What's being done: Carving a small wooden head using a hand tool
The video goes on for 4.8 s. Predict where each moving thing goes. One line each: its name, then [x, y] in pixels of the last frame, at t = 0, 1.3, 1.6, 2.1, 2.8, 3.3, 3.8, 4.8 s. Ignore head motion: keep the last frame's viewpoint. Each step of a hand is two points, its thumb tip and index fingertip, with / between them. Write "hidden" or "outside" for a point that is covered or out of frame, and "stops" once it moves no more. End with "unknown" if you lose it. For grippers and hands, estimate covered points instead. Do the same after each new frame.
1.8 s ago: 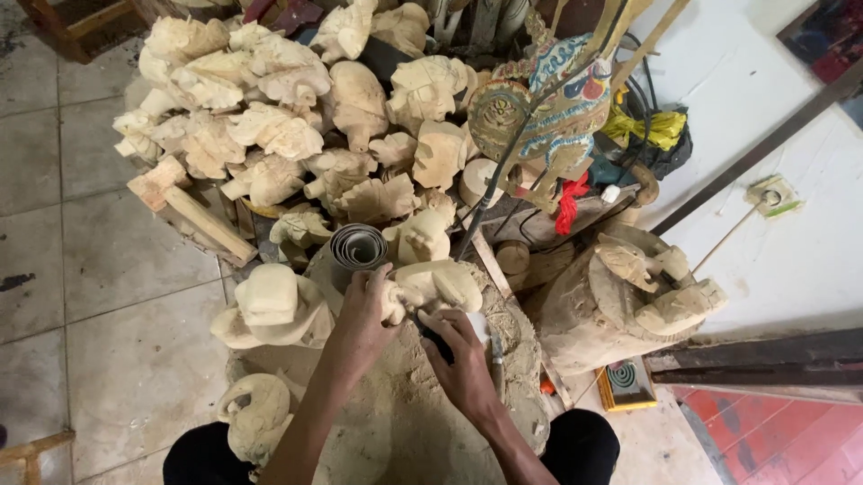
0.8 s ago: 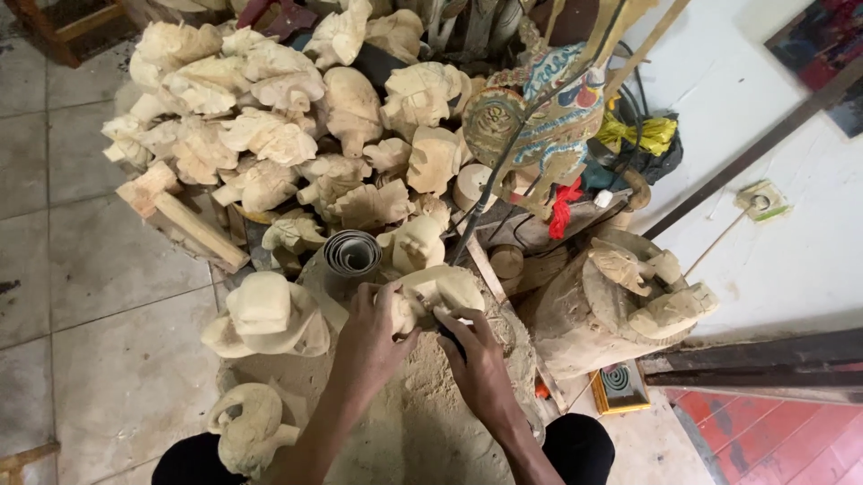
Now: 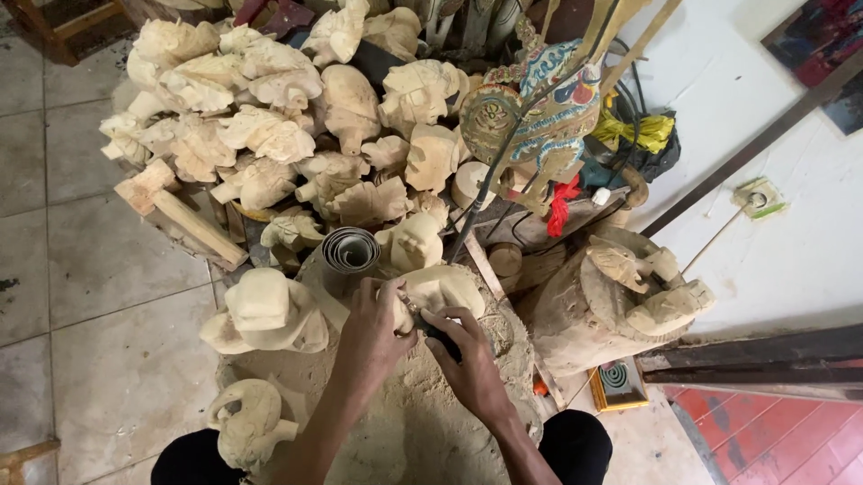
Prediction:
pale carved wooden figurine: [433, 292] [430, 291] [429, 291] [421, 307] [410, 321] [409, 314] stops
black corded rotary carving tool: [444, 338] [433, 340] [431, 342] [454, 347] [465, 346] [458, 347] [463, 342] [468, 336]
left hand: [417, 335]/[400, 282] [407, 329]/[393, 278] [404, 327]/[392, 279] [413, 341]/[411, 283] [426, 339]/[411, 280] [425, 329]/[411, 273] [424, 327]/[409, 275] [425, 325]/[414, 264]
right hand: [428, 339]/[422, 310] [424, 340]/[421, 317] [422, 346]/[419, 321] [443, 350]/[441, 323] [452, 350]/[451, 325] [446, 352]/[446, 329] [451, 347]/[449, 324] [454, 342]/[448, 329]

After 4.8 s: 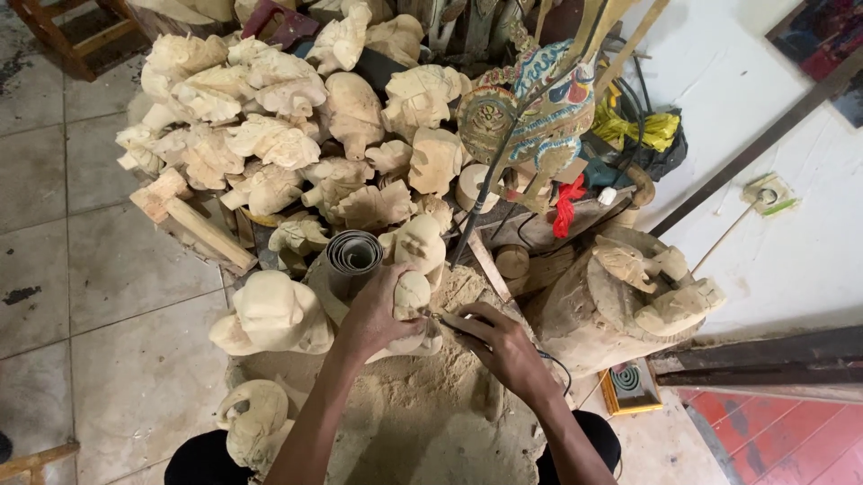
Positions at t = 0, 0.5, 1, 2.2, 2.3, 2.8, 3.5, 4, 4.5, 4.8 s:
black corded rotary carving tool: [467, 334] [466, 333] [468, 321] [466, 337] [466, 337] [460, 330] [459, 330] [452, 332] [450, 329] [446, 335]
right hand: [452, 340]/[447, 328] [453, 341]/[444, 330] [460, 331]/[446, 322] [449, 337]/[445, 320] [448, 338]/[443, 320] [443, 331]/[442, 315] [440, 331]/[439, 314] [436, 329]/[438, 314] [435, 329]/[434, 310] [434, 337]/[429, 314]

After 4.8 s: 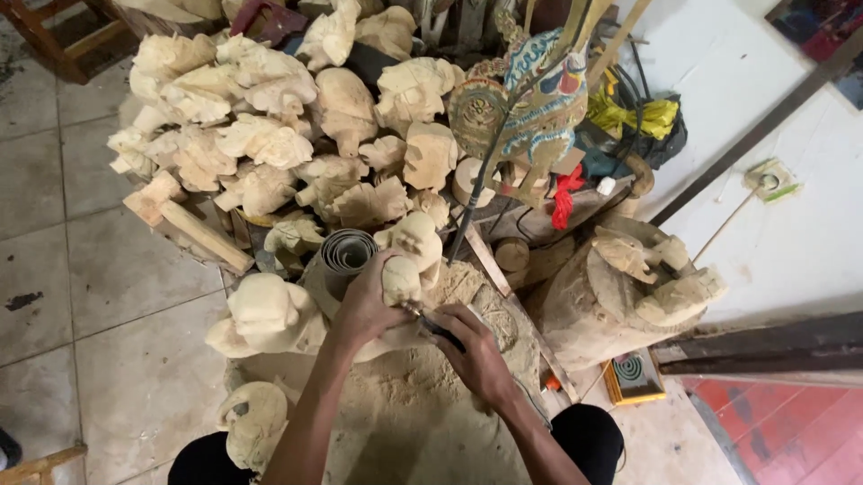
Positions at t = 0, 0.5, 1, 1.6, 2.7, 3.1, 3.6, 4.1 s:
pale carved wooden figurine: [401, 294] [418, 291] [418, 290] [416, 289] [417, 288] [419, 294] [422, 319] [422, 319]
black corded rotary carving tool: [444, 334] [449, 329] [452, 331] [451, 329] [450, 335] [461, 333] [471, 339] [475, 327]
left hand: [417, 315]/[398, 258] [437, 306]/[398, 253] [439, 293]/[396, 248] [436, 294]/[398, 251] [435, 295]/[400, 249] [436, 320]/[413, 255] [435, 325]/[418, 259] [430, 294]/[422, 255]
right hand: [432, 337]/[426, 313] [440, 336]/[432, 311] [447, 334]/[440, 309] [441, 332]/[434, 311] [442, 335]/[436, 310] [450, 334]/[449, 305] [458, 342]/[450, 319] [459, 328]/[448, 308]

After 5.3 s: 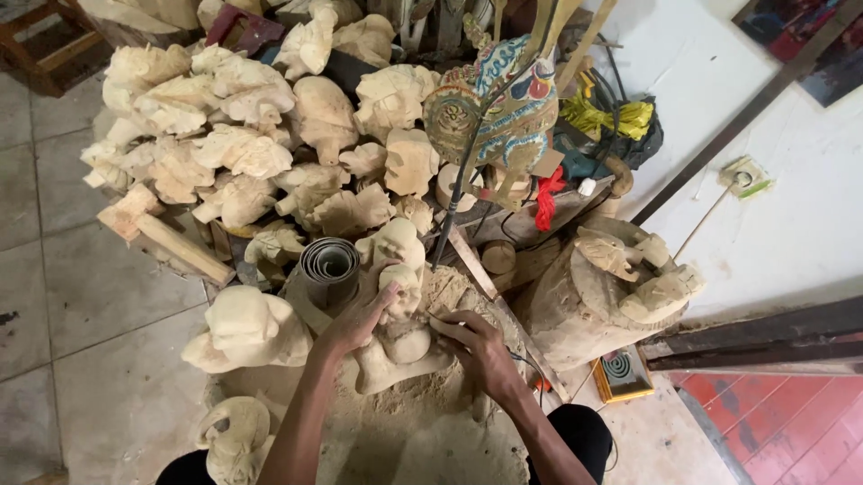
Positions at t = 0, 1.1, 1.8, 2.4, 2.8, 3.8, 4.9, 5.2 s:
black corded rotary carving tool: [460, 333] [459, 333] [452, 327] [448, 317] [453, 325] [461, 329] [463, 332] [462, 344]
right hand: [439, 342]/[429, 320] [438, 344]/[422, 323] [434, 334]/[424, 315] [438, 331]/[427, 315] [435, 340]/[428, 325] [440, 336]/[431, 324] [443, 344]/[430, 322] [447, 360]/[432, 330]

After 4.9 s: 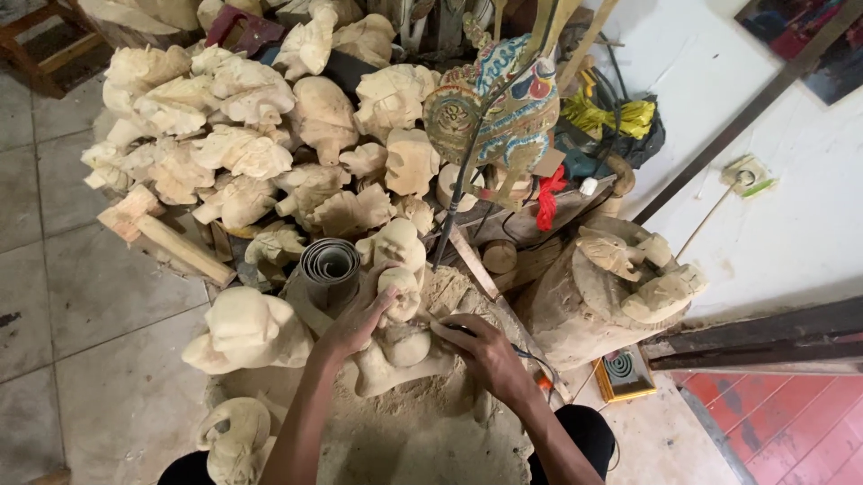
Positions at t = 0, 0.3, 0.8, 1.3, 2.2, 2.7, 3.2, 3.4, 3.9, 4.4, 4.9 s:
pale carved wooden figurine: [401, 327] [398, 329] [396, 333] [388, 328] [386, 321] [384, 323] [381, 334] [384, 339] [395, 339] stops
black corded rotary carving tool: [462, 333] [461, 345] [460, 344] [450, 346] [439, 355] [437, 355] [474, 348] [465, 354] [449, 362] [437, 364] [438, 356]
left hand: [389, 287]/[399, 269] [394, 291]/[390, 272] [394, 302]/[379, 275] [390, 298]/[364, 270] [380, 278]/[377, 258] [380, 283]/[380, 265] [380, 307]/[381, 277] [388, 322]/[382, 288] [418, 343]/[396, 296] [417, 340]/[395, 293] [416, 337]/[395, 293]
right hand: [443, 344]/[429, 323] [447, 361]/[432, 330] [447, 352]/[431, 326] [437, 350]/[424, 331] [427, 359]/[416, 338] [423, 359]/[413, 337] [474, 328]/[470, 303] [467, 340]/[462, 315] [434, 358]/[434, 335] [423, 361]/[417, 346] [427, 352]/[426, 341]

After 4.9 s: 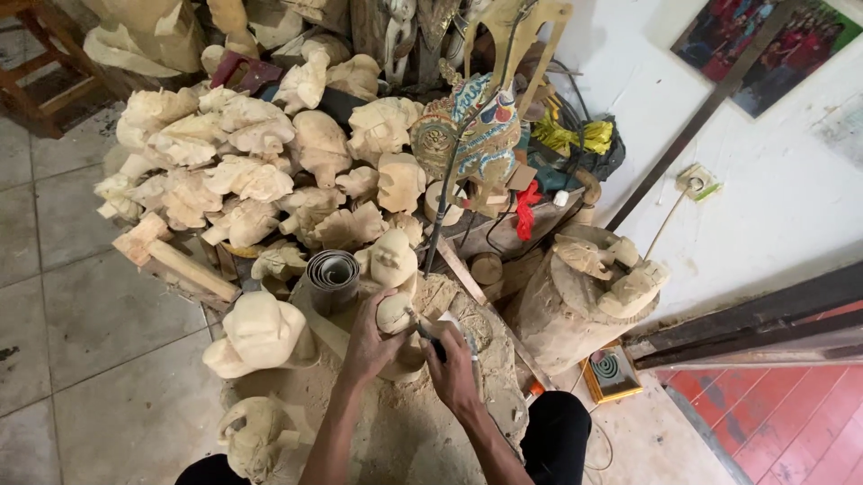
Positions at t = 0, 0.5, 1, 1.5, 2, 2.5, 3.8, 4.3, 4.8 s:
pale carved wooden figurine: [399, 326] [399, 327] [399, 327] [398, 326] [398, 326] [397, 327] [397, 327] [402, 328] [415, 338]
black corded rotary carving tool: [434, 344] [440, 337] [440, 339] [440, 336] [440, 334] [438, 339] [437, 324] [442, 334] [451, 334]
left hand: [414, 328]/[394, 291] [414, 331]/[394, 291] [415, 329]/[394, 292] [412, 330]/[393, 292] [418, 335]/[396, 292] [415, 331]/[391, 292] [416, 337]/[390, 282] [414, 330]/[385, 287] [432, 328]/[406, 286]
right hand: [424, 341]/[423, 332] [427, 335]/[423, 323] [428, 338]/[421, 324] [427, 338]/[421, 322] [418, 339]/[419, 329] [419, 342]/[413, 326] [421, 329]/[421, 316] [427, 340]/[419, 320] [441, 337]/[435, 313]

